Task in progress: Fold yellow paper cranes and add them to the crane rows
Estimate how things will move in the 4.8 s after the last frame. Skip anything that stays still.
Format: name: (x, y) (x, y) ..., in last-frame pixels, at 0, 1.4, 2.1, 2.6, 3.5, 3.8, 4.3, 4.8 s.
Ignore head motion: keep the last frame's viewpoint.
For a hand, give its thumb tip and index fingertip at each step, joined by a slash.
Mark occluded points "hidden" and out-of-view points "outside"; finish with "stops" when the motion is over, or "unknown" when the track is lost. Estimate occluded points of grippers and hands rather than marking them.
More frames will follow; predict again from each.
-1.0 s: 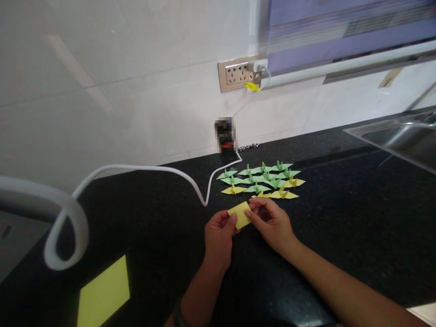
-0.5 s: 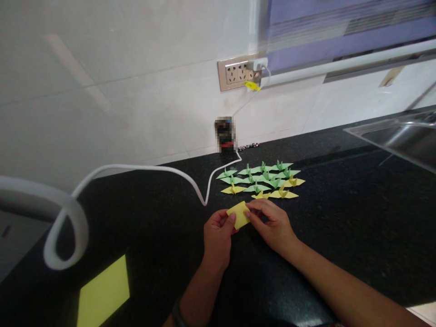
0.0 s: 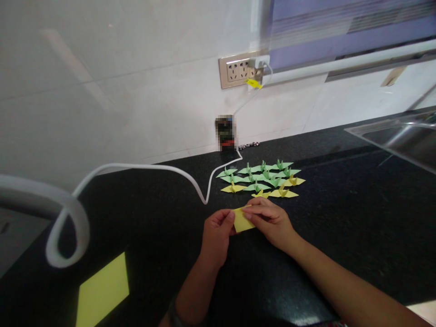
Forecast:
folded yellow paper: (243, 219) (240, 226) (240, 225) (239, 225) (237, 219) (247, 216) (246, 219) (236, 212)
left hand: (234, 213)/(239, 214) (236, 215)/(237, 218) (237, 215)/(236, 218) (242, 218)/(239, 220) (233, 213)/(235, 216) (244, 218)/(244, 225) (244, 218)/(247, 223) (234, 212)/(238, 216)
right hand: (249, 216)/(242, 211) (249, 229)/(238, 227) (240, 220)/(249, 225) (242, 222)/(248, 227) (245, 215)/(247, 224) (252, 205)/(251, 212) (248, 210)/(250, 217) (252, 225)/(242, 215)

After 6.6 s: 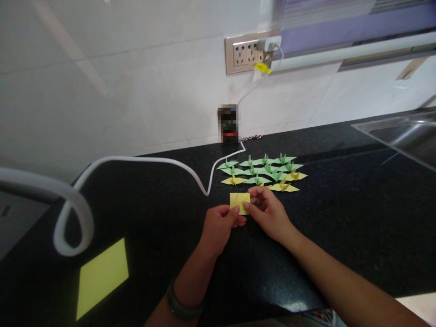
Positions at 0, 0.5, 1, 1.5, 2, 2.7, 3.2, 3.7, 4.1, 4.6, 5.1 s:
left hand: (240, 207)/(244, 214) (240, 208)/(243, 214) (247, 215)/(247, 221) (225, 197)/(228, 202) (232, 202)/(235, 205) (233, 203)/(234, 199) (238, 204)/(240, 202) (241, 208)/(243, 211) (239, 207)/(241, 211) (237, 206)/(236, 205) (226, 198)/(234, 201)
right hand: (246, 204)/(248, 193) (248, 200)/(249, 212) (245, 205)/(248, 213) (249, 201)/(252, 207) (249, 211)/(242, 206) (247, 206)/(242, 204) (247, 203)/(244, 204) (246, 205)/(245, 206) (244, 204)/(246, 196) (243, 209)/(244, 214) (239, 211)/(237, 213)

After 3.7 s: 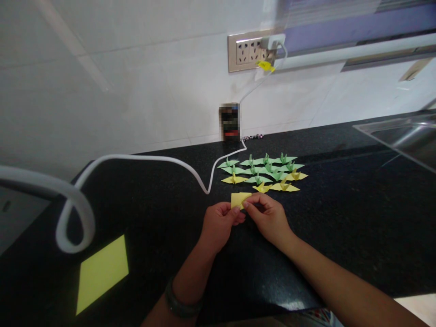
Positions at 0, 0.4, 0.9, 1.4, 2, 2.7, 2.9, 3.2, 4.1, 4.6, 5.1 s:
folded yellow paper: (240, 200) (240, 200) (240, 200) (237, 200) (235, 200) (237, 209) (236, 211) (235, 212) (234, 217) stops
left hand: (241, 207)/(243, 210) (239, 206)/(241, 211) (238, 205)/(236, 204) (227, 197)/(235, 200) (231, 199)/(234, 201) (233, 200)/(238, 202) (232, 200)/(238, 201) (231, 201)/(238, 202) (234, 201)/(238, 207) stops
right hand: (247, 204)/(245, 205) (244, 204)/(246, 195) (244, 208)/(244, 214) (239, 210)/(237, 213) (237, 210)/(237, 214) (246, 209)/(237, 200) (246, 214)/(234, 204) (246, 215)/(234, 208) (243, 218)/(235, 218) (237, 212)/(240, 219) (238, 213)/(240, 221)

